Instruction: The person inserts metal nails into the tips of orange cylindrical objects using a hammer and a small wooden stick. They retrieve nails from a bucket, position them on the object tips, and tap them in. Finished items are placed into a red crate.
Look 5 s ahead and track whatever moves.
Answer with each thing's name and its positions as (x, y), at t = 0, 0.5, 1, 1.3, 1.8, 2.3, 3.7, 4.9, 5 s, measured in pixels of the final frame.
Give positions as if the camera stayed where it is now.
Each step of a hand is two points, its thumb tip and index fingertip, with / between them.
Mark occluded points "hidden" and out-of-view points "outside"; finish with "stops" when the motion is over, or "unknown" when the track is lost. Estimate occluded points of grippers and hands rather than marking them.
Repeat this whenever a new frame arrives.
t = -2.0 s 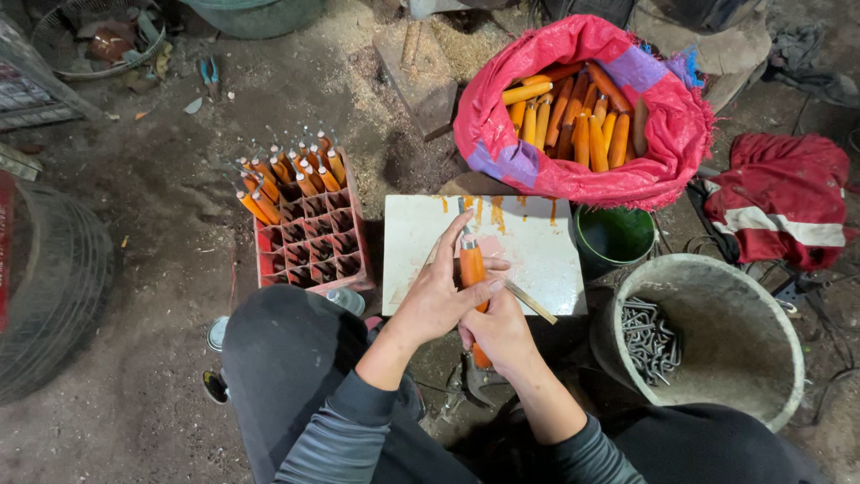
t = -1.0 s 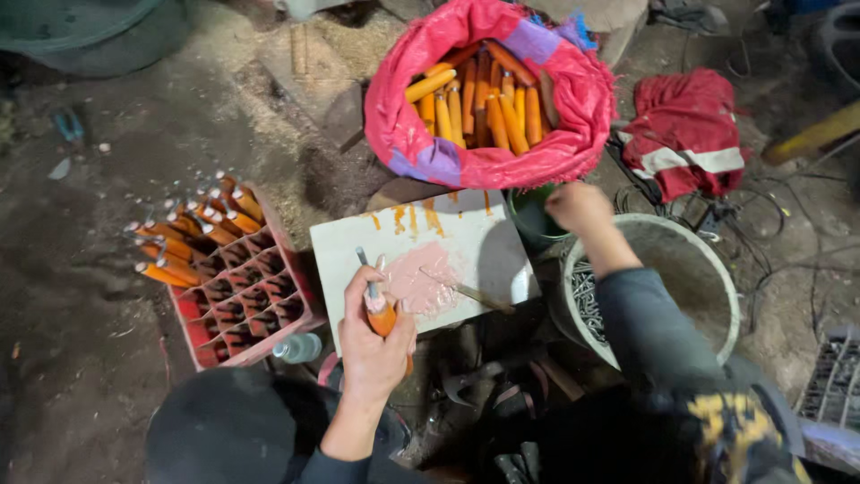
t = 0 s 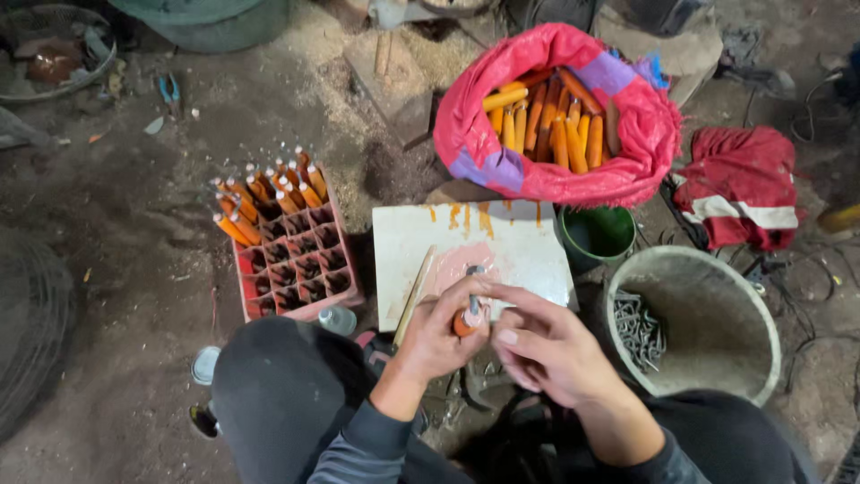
left hand: (486, 320)/(479, 281) (480, 325)/(466, 278) (481, 323)/(467, 271) (477, 318)/(462, 269) (484, 318)/(470, 268) (492, 326)/(477, 273) (474, 337)/(475, 270) (481, 331)/(478, 272) (484, 328)/(478, 270)
right hand: (508, 339)/(488, 302) (492, 327)/(476, 304) (479, 335)/(476, 299) (475, 337)/(487, 308) (468, 343)/(463, 312) (474, 339)/(466, 304) (472, 332)/(460, 321) (478, 326)/(476, 296) (478, 326)/(474, 296)

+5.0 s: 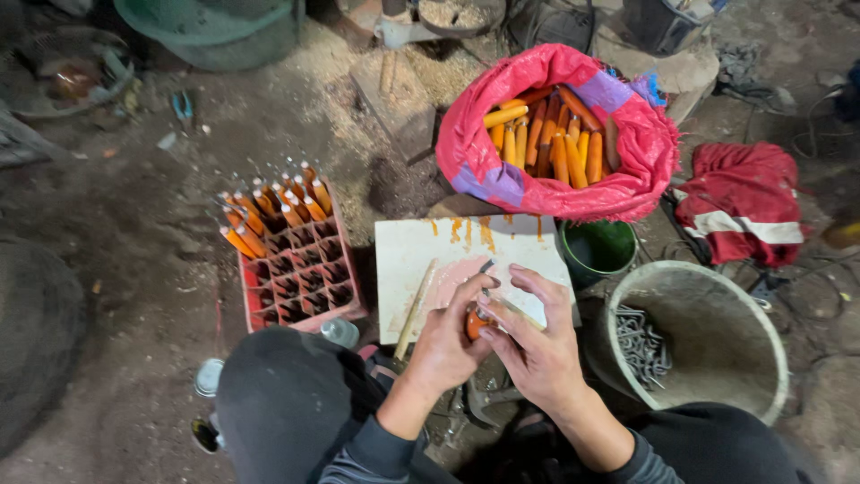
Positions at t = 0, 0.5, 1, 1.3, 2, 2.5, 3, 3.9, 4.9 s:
left hand: (495, 335)/(488, 278) (487, 329)/(472, 277) (482, 326)/(462, 277) (487, 328)/(468, 284) (499, 323)/(477, 273) (491, 318)/(470, 274) (489, 317)/(475, 274) (488, 317)/(470, 277) (466, 272)/(425, 225)
right hand: (489, 332)/(484, 302) (484, 334)/(494, 294) (459, 351)/(485, 299) (471, 335)/(483, 304) (480, 328)/(484, 297) (474, 326)/(481, 288) (481, 330)/(463, 310) (480, 331)/(496, 290) (456, 318)/(452, 300)

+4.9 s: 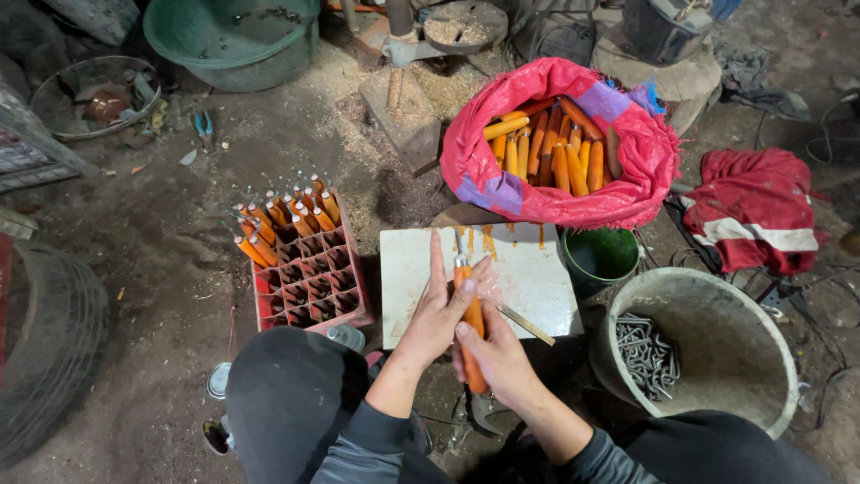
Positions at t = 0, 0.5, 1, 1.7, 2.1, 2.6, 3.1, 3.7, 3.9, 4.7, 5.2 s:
orange wooden handle with metal hook: (470, 320) (478, 299) (476, 322) (462, 313) (271, 220) (256, 246) (261, 249) (262, 255) (264, 256) hidden hidden
left hand: (467, 277)/(428, 232) (437, 270)/(446, 261) (449, 272)/(469, 277) (462, 301)/(454, 288) (263, 218)/(242, 200) (260, 237)/(242, 229) (273, 244)/(260, 234) (272, 243)/(260, 233) (274, 244)/(261, 236) (265, 247)/(253, 241) (538, 174)/(539, 174)
right hand: (459, 323)/(457, 306) (459, 309)/(463, 304) (462, 329)/(462, 332) (445, 331)/(447, 317) (443, 361)/(450, 325) (440, 348)/(447, 322) (412, 320)/(414, 328) (456, 375)/(447, 347) (466, 380)/(458, 355) (484, 315)/(506, 321) (504, 325)/(515, 298)

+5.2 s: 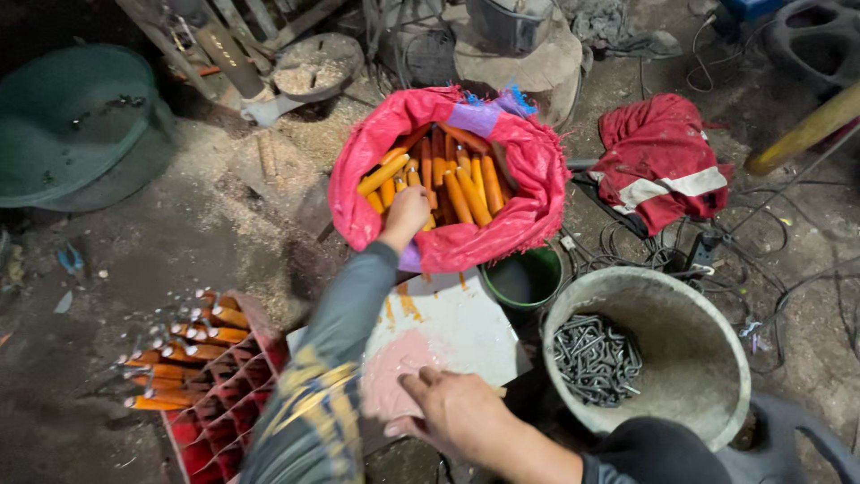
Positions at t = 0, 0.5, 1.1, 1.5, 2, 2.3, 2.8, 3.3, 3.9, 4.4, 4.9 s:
orange wooden handle with metal collar, no hook: hidden hidden hidden (421, 171) (413, 166) (359, 248) (403, 437) (282, 454) (255, 477) (257, 457) (303, 465)
small clear bottle with green and blue label: (272, 468) (272, 468) (272, 468) (272, 468) (272, 468) (272, 468) (272, 468) (290, 452) (310, 434) (287, 449) (359, 477)
left hand: (425, 193)/(429, 190) (415, 182)/(398, 170) (393, 153)/(384, 153) (427, 162)/(415, 165) (405, 151)/(391, 154) (313, 313)/(310, 305) (371, 439)/(386, 391) (252, 391)/(268, 377) (300, 442)/(291, 431) (275, 436)/(268, 438) (337, 468)/(328, 448)
right hand: (396, 430)/(409, 382) (404, 437)/(413, 426) (369, 467)/(390, 404) (377, 465)/(396, 406) (397, 439)/(409, 388) (437, 322)/(446, 304) (399, 464)/(408, 432) (485, 372)/(486, 354) (377, 454)/(375, 413) (397, 424)/(397, 383) outside/(364, 421)

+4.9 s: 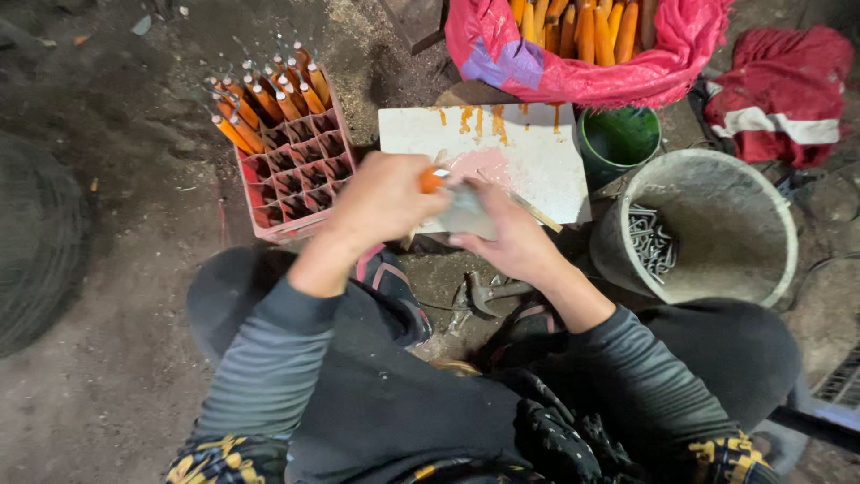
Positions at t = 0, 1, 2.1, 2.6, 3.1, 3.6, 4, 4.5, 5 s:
orange wooden handle with metal collar, no hook: (410, 188) (403, 173) (405, 176) (407, 174) (416, 178) (422, 173) (428, 170) (419, 192) (419, 216)
small clear bottle with green and blue label: (464, 211) (512, 180) (522, 203) (522, 205) (511, 220) (496, 263) (502, 265) (510, 260) (510, 260)
left hand: (445, 197)/(432, 186) (432, 171)/(421, 153) (435, 170)/(420, 165) (439, 168)/(424, 164) (454, 167)/(436, 158) (467, 158)/(446, 152) (462, 161)/(445, 152) (441, 183)/(430, 184) (432, 211)/(428, 214)
right hand: (454, 245)/(465, 181) (512, 207)/(527, 163) (517, 181)/(513, 190) (524, 180)/(518, 187) (510, 229)/(515, 196) (494, 281)/(502, 248) (505, 287)/(518, 245) (545, 221)/(547, 207) (545, 210)/(552, 194)

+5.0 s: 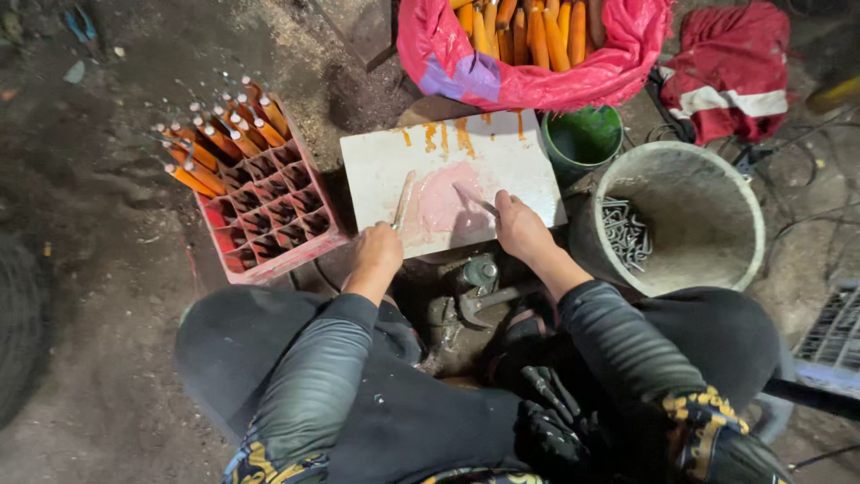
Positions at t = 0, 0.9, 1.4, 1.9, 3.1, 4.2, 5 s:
orange wooden handle with metal collar, no hook: (380, 239) (369, 230) (371, 228) (370, 227) (371, 225) (361, 224) (369, 191)
thin wooden spatula stick with putty-coated tip: (485, 206) (469, 202) (474, 218) (468, 230) (447, 231) (483, 205) (453, 204)
left hand: (392, 233)/(389, 236) (387, 225)/(372, 228) (388, 222)/(378, 228) (391, 218)/(381, 226) (390, 218)/(380, 226) (389, 195)/(383, 161) (404, 162)/(385, 134)
right hand: (503, 220)/(507, 204) (482, 221)/(476, 206) (496, 239)/(492, 232) (494, 255)/(494, 251) (475, 242)/(464, 226) (504, 219)/(505, 213) (487, 221)/(483, 208)

